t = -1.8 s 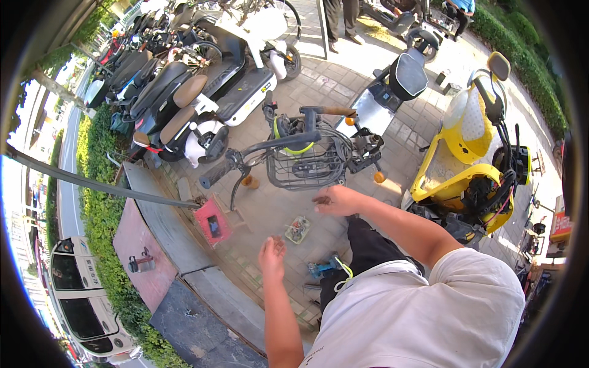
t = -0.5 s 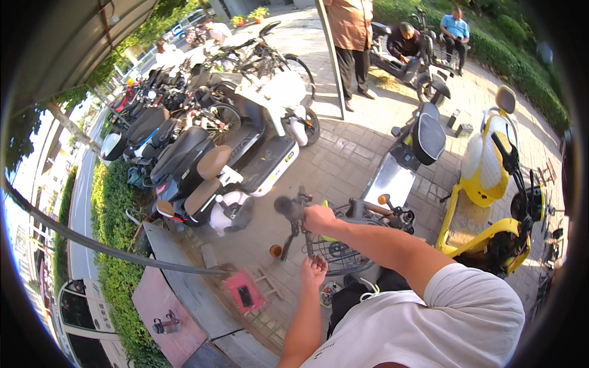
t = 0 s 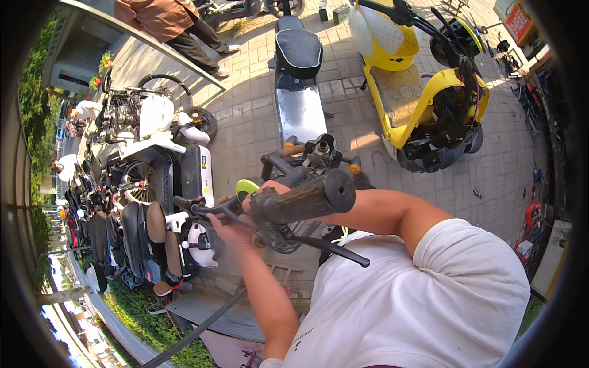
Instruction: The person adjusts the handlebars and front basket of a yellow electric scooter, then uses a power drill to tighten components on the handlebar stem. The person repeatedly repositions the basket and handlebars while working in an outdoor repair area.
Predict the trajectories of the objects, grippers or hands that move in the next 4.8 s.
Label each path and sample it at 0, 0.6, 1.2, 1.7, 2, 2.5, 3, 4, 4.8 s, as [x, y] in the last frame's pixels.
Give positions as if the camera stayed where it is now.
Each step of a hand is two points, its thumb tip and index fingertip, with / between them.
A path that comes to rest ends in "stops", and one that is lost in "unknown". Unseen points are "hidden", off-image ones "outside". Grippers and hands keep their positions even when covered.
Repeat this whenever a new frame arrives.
black handlebar assembly with lime-green headlight: [256, 204] [310, 150] [345, 154] [373, 164] [389, 170] [407, 159] [402, 137] [332, 97] [328, 96]
left hand: [209, 214]/[223, 198] [253, 116]/[260, 115] [368, 134]/[356, 126] [380, 173]/[367, 157] [357, 189]/[340, 161] [335, 148]/[324, 144] [334, 145]/[322, 144] [309, 179]/[309, 179] [242, 93]/[259, 69]
right hand: [252, 215]/[252, 209] [344, 131]/[344, 136] [415, 193]/[413, 173] [407, 197]/[400, 183] [403, 202]/[403, 189] [396, 200]/[405, 188] [401, 185]/[406, 170] [376, 147]/[389, 134] [390, 123]/[399, 109]

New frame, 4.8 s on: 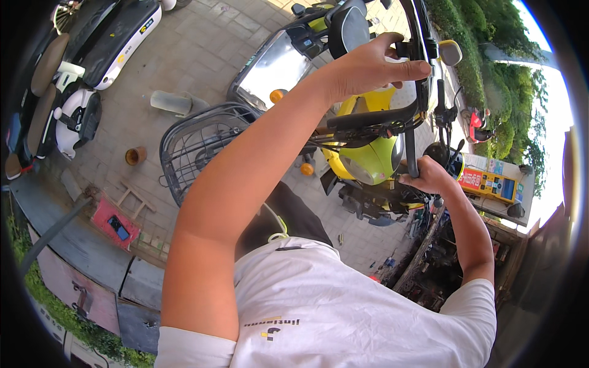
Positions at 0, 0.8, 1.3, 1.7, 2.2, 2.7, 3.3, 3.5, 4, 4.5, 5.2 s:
black handlebar assembly with lime-green headlight: [401, 127] [388, 128] [386, 120] [389, 134] [367, 113] [363, 121] [364, 124] [371, 127] [365, 125] [361, 127] [314, 161]
black wire scooter basket: [202, 147] [223, 164] [235, 184] [231, 176] [233, 181] [235, 185] [236, 185] [235, 184] [231, 182] [233, 181] [225, 184]
left hand: [430, 74]/[403, 48] [174, 123]/[172, 139] [185, 164]/[184, 172] [184, 148]/[182, 159] [185, 157]/[183, 167] [191, 170]/[191, 177] [193, 174]/[192, 181] [193, 174]/[192, 181] [196, 179]/[193, 183] [189, 178]/[189, 182] [165, 174]/[160, 180]
right hand: [400, 181]/[408, 176] [389, 175]/[399, 175] [388, 173]/[403, 179] [390, 173]/[401, 171] [372, 169]/[387, 178] [374, 170]/[386, 172] [376, 173]/[380, 173] [379, 174]/[382, 173] [376, 173]/[384, 175] [371, 176]/[376, 173] [338, 133]/[334, 126]

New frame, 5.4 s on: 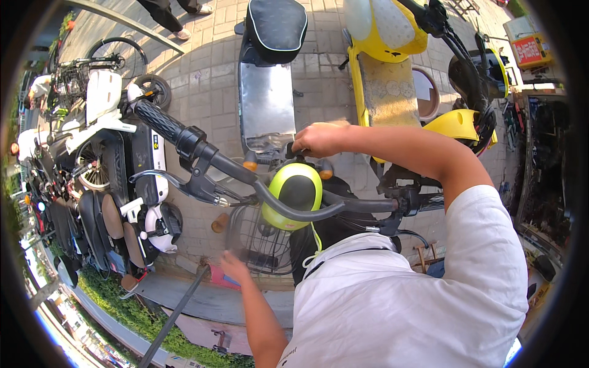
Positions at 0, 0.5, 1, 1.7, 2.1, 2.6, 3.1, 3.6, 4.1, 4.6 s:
black handlebar assembly with lime-green headlight: [294, 204] [295, 203] [296, 188] [286, 180] [291, 179] [291, 177] [286, 173] [291, 200] [291, 200] [300, 207]
black wire scooter basket: [261, 237] [261, 237] [270, 224] [243, 210] [243, 210] [244, 210] [243, 211] [242, 211] [237, 214] [236, 213]
left hand: [226, 252]/[226, 255] [238, 247]/[221, 249] [237, 229]/[218, 226] [235, 220]/[213, 214] unknown
right hand: [306, 156]/[297, 153] [356, 181]/[351, 162] [358, 193]/[360, 172] [339, 191]/[345, 174] [347, 192]/[350, 174] [362, 195]/[372, 173] [359, 192]/[370, 173] [337, 298]/[338, 278] [442, 265]/[446, 216] [417, 225]/[414, 203]

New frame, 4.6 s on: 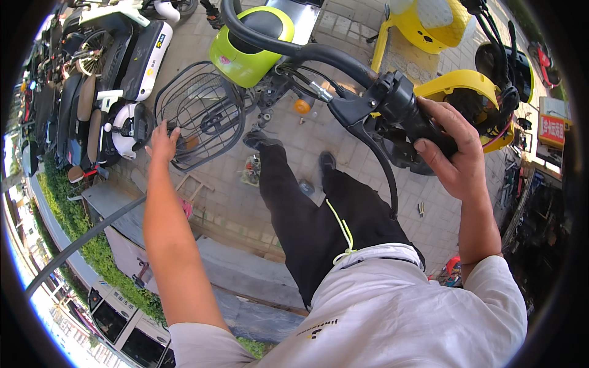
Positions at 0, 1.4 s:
black handlebar assembly with lime-green headlight: [262, 41] [301, 25]
left hand: [177, 131]/[165, 121] [186, 139]/[172, 130]
right hand: [416, 145]/[419, 102] [299, 90]/[306, 82]

